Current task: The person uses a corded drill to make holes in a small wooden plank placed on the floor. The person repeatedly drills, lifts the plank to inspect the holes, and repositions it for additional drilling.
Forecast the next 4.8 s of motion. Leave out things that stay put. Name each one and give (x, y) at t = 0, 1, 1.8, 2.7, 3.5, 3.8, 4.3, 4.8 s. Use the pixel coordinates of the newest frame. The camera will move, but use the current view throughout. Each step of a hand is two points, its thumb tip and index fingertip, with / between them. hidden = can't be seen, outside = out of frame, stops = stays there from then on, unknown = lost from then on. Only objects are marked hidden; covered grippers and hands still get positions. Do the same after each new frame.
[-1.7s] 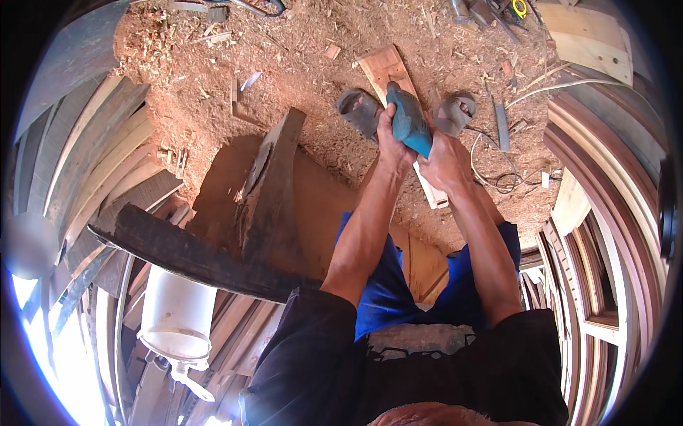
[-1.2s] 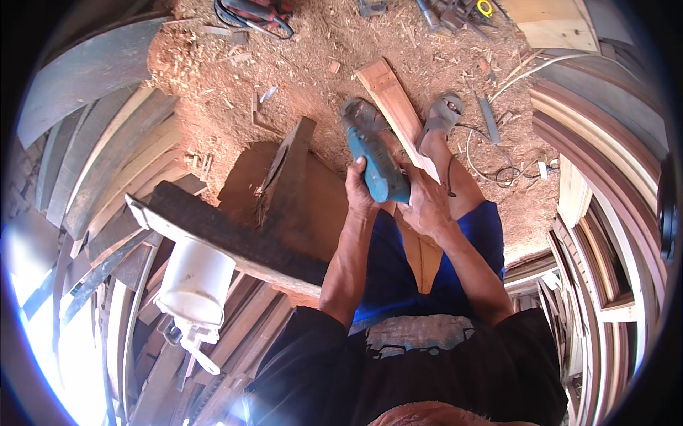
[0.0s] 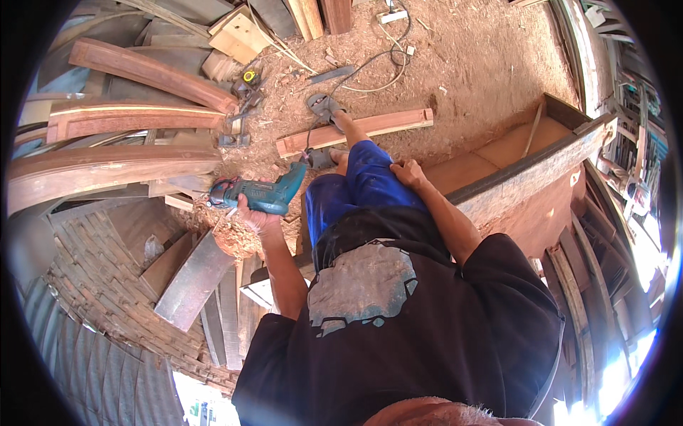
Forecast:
teal corded drill: (259, 195) (287, 218) (279, 210) (301, 81) (313, 82) (315, 81) (306, 95) (318, 104)
stacked pair of short wooden planks: (361, 127) (361, 127) (361, 127) (361, 127) (349, 134) (325, 154) (308, 157) (330, 152)
left hand: (240, 197)/(248, 180) (259, 224)/(272, 204) (247, 219)/(260, 197) (333, 148)/(331, 166) (324, 130)/(321, 153) (323, 148)/(310, 163) (309, 173)/(267, 169) (353, 146)/(354, 136)
right hand: (392, 166)/(395, 165) (326, 206)/(308, 189) (312, 209)/(292, 194) (312, 101)/(311, 96) (322, 94)/(325, 91) (328, 93)/(328, 92) (329, 106)/(326, 103) (339, 115)/(336, 112)

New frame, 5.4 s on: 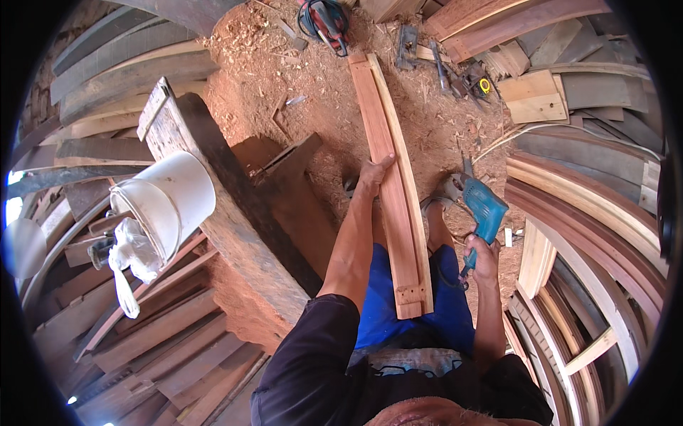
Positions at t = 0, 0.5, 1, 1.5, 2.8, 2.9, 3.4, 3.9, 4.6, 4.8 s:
teal corded drill: (485, 207) (479, 166) (464, 170) (468, 163) (417, 206) (417, 209) (395, 202) (397, 181) stops
stacked pair of short wooden planks: (397, 186) (387, 169) (394, 197) (393, 199) (401, 187) stops
left hand: (390, 154)/(377, 155) (394, 176)/(378, 168) (402, 224)/(388, 208) (397, 169)/(374, 164) (412, 188)/(418, 189) (411, 190)/(418, 192) (388, 184)/(399, 187) (388, 167)/(401, 169) stops
right hand: (471, 236)/(471, 228) (467, 199)/(466, 188) (457, 195)/(456, 188) (460, 189)/(462, 181) (428, 229)/(435, 212) (428, 233)/(434, 216) (402, 226)/(411, 213) (400, 205)/(408, 188) (404, 200)/(407, 189) (403, 199)/(407, 187)

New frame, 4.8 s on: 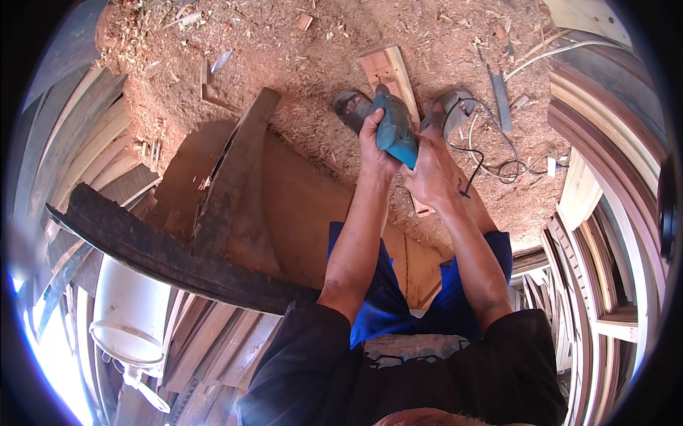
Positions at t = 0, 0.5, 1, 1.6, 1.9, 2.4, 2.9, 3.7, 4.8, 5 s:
teal corded drill: (396, 128) (395, 126) (394, 125) (395, 126) (395, 125) (397, 124) (397, 124) (403, 123) (402, 115) (404, 113)
left hand: (376, 111)/(397, 105) (375, 110)/(396, 105) (374, 109)/(395, 103) (373, 109)/(394, 103) (373, 108)/(396, 103) (374, 108)/(396, 105) (375, 107)/(395, 103) (383, 101)/(400, 100) (381, 95)/(397, 93) (385, 91)/(399, 94)
right hand: (409, 164)/(413, 142) (409, 162)/(413, 142) (409, 161)/(417, 146) (411, 159)/(417, 141) (413, 157)/(419, 140) (409, 164)/(420, 140) (414, 155)/(421, 136) (418, 155)/(424, 139) (413, 147)/(422, 136) (414, 144)/(421, 138)

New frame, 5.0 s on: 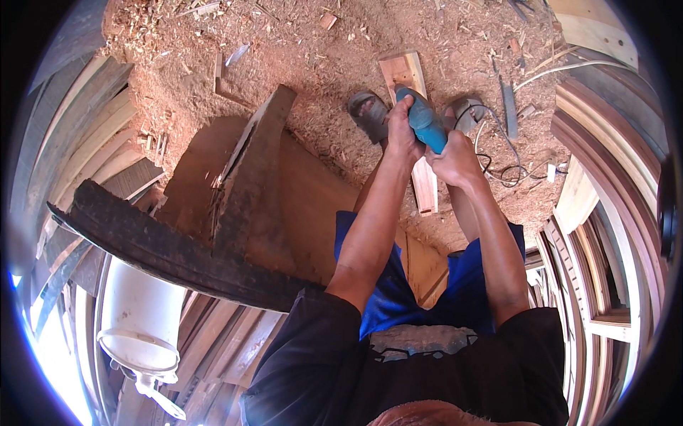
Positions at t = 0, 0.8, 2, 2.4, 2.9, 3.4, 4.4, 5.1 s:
right hand: (432, 150)/(439, 144) (437, 149)/(441, 149) (423, 151)/(425, 141) (418, 153)/(425, 141) (419, 148)/(427, 133) (422, 151)/(426, 135) (408, 150)/(425, 140) (410, 149)/(426, 138)

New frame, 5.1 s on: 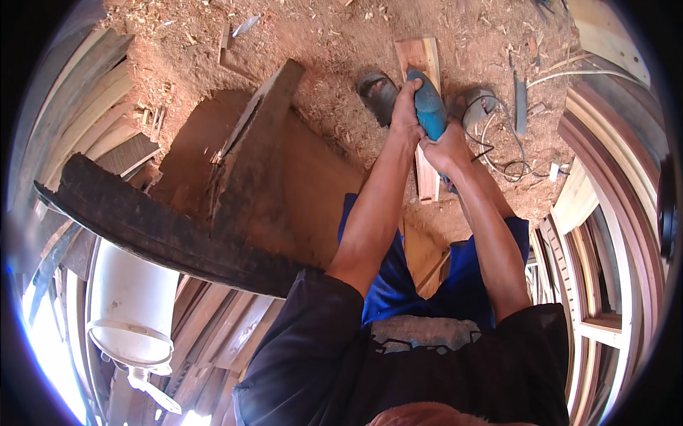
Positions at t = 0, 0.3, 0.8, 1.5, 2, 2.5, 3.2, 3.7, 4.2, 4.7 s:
teal corded drill: (428, 105) (428, 106) (429, 107) (428, 104) (430, 105) (432, 176) (541, 196) (582, 165) (576, 147) (571, 139)
stacked pair of short wooden planks: (424, 66) (424, 66) (424, 66) (424, 66) (424, 66) (424, 66) (424, 66) (424, 66) (440, 126) (451, 124)
left hand: (416, 80)/(426, 83) (417, 80)/(427, 84) (417, 79)/(427, 81) (417, 79)/(426, 79) (418, 78)/(425, 80) (404, 137)/(430, 138) (448, 129)/(437, 117) (400, 104)/(373, 94) (398, 74)/(376, 59) (420, 85)/(390, 72)
right hand: (422, 135)/(438, 126) (419, 134)/(436, 129) (421, 133)/(435, 131) (419, 129)/(434, 131) (423, 131)/(435, 130) (420, 207)/(434, 181) (492, 204)/(494, 183) (558, 175)/(554, 154) (564, 171)/(555, 144) (563, 167)/(551, 139)

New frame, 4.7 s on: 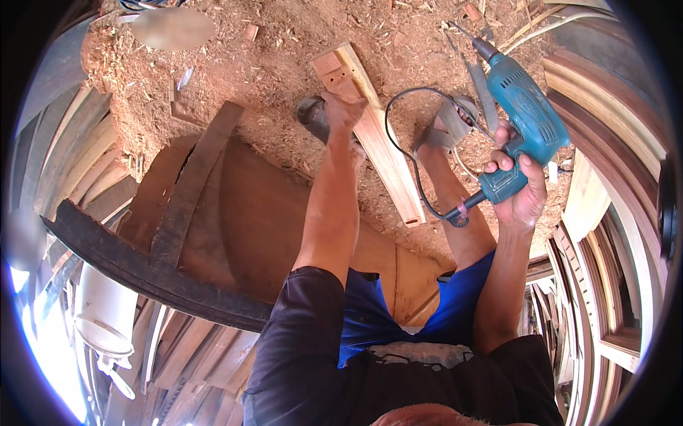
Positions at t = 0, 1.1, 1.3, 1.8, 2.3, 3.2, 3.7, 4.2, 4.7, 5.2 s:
teal corded drill: (525, 113) (474, 95) (486, 91) (534, 81) (490, 65) stops
stacked pair of short wooden planks: (376, 136) (379, 141) (382, 138) (389, 139) (387, 129) (278, 274) (327, 205) (303, 250) outside outside
left hand: (366, 99)/(333, 92) (397, 95)/(350, 92) (395, 95)/(346, 92) (386, 99)/(349, 91) (389, 99)/(347, 89) (389, 207)/(275, 177) (367, 160)/(303, 123) (395, 200)/(335, 151) (408, 360)/(401, 298) (380, 398)/(340, 390)
right hand: (527, 160)/(509, 123) (499, 136)/(489, 102) (507, 132)/(495, 100) (542, 119)/(524, 86) (497, 100)/(483, 85) (338, 209)/(322, 128) (328, 132)/(360, 79) (328, 227)/(356, 147) outside/(348, 363) outside

